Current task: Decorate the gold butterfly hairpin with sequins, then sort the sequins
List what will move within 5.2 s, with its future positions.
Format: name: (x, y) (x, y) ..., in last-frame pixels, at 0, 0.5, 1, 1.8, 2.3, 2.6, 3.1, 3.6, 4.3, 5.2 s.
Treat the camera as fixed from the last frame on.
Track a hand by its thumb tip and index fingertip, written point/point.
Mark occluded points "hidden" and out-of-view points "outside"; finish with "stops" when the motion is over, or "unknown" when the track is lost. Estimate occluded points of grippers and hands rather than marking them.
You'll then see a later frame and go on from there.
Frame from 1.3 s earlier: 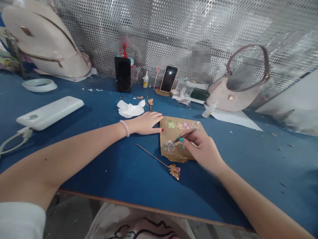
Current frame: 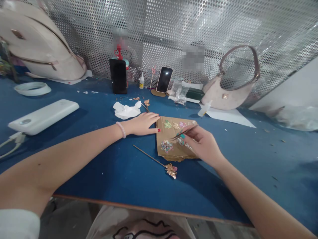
metal tweezers: (184, 132) (177, 136) stops
right hand: (183, 136)/(181, 132) (176, 141)/(173, 138) stops

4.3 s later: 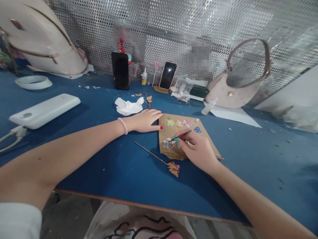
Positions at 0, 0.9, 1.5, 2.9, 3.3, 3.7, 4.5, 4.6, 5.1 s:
metal tweezers: (180, 135) (181, 136) (181, 136) (180, 135) (180, 135) (180, 136) (188, 130) (193, 127) (213, 121)
right hand: (180, 139)/(176, 137) (180, 139)/(176, 138) (179, 139)/(176, 137) (179, 139)/(176, 137) (179, 139)/(176, 138) (179, 139)/(175, 138) (186, 134)/(185, 130) (190, 130)/(191, 127) (210, 124)/(212, 122)

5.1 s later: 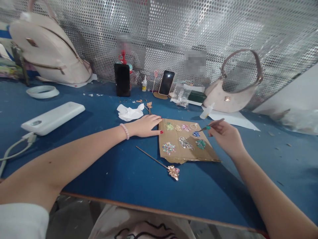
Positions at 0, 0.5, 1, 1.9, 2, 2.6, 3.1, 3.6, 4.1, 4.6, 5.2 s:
metal tweezers: (210, 125) (210, 126) (179, 141) (177, 140) (177, 140) (178, 140) stops
right hand: (207, 129)/(209, 126) (208, 130)/(207, 127) (178, 144)/(174, 143) (175, 144)/(174, 142) (175, 144)/(174, 142) (176, 143)/(174, 141) stops

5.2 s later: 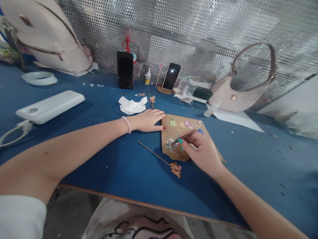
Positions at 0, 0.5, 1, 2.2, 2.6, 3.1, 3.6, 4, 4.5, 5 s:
metal tweezers: (184, 137) (183, 137) (183, 137) (189, 135) (218, 125) (218, 126) (190, 141) stops
right hand: (182, 141)/(180, 139) (182, 141)/(180, 139) (182, 141)/(179, 139) (187, 139)/(185, 136) (212, 129)/(214, 126) (212, 129)/(214, 127) (188, 144)/(186, 145) stops

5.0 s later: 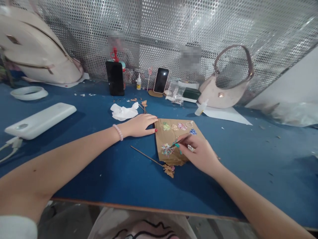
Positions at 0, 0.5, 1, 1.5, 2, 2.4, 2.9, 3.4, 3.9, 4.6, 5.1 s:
metal tweezers: (180, 141) (180, 141) (179, 141) (202, 130) (210, 131) (194, 136) (185, 139) (184, 140) (185, 140) (185, 140) (209, 131)
right hand: (180, 145)/(176, 144) (179, 145)/(175, 145) (179, 144)/(175, 143) (198, 133)/(198, 132) (208, 135)/(208, 133) (195, 139)/(193, 136) (186, 143)/(182, 142) (185, 143)/(181, 144) (186, 143)/(182, 143) (186, 143)/(183, 145) (206, 134)/(205, 132)

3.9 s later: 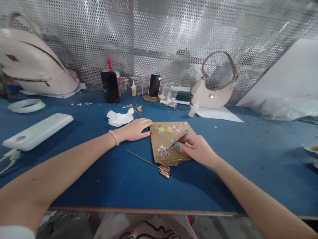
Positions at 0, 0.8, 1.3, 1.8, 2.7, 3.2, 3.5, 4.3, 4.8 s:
metal tweezers: (178, 141) (178, 141) (199, 130) (204, 130) (177, 143) (177, 143) (178, 143) (179, 142) (200, 130)
right hand: (179, 143)/(175, 143) (179, 143)/(176, 146) (197, 133)/(196, 132) (203, 133)/(201, 131) (177, 146)/(174, 148) (178, 146)/(176, 147) (178, 146)/(175, 147) (180, 145)/(180, 147) (197, 132)/(199, 130)

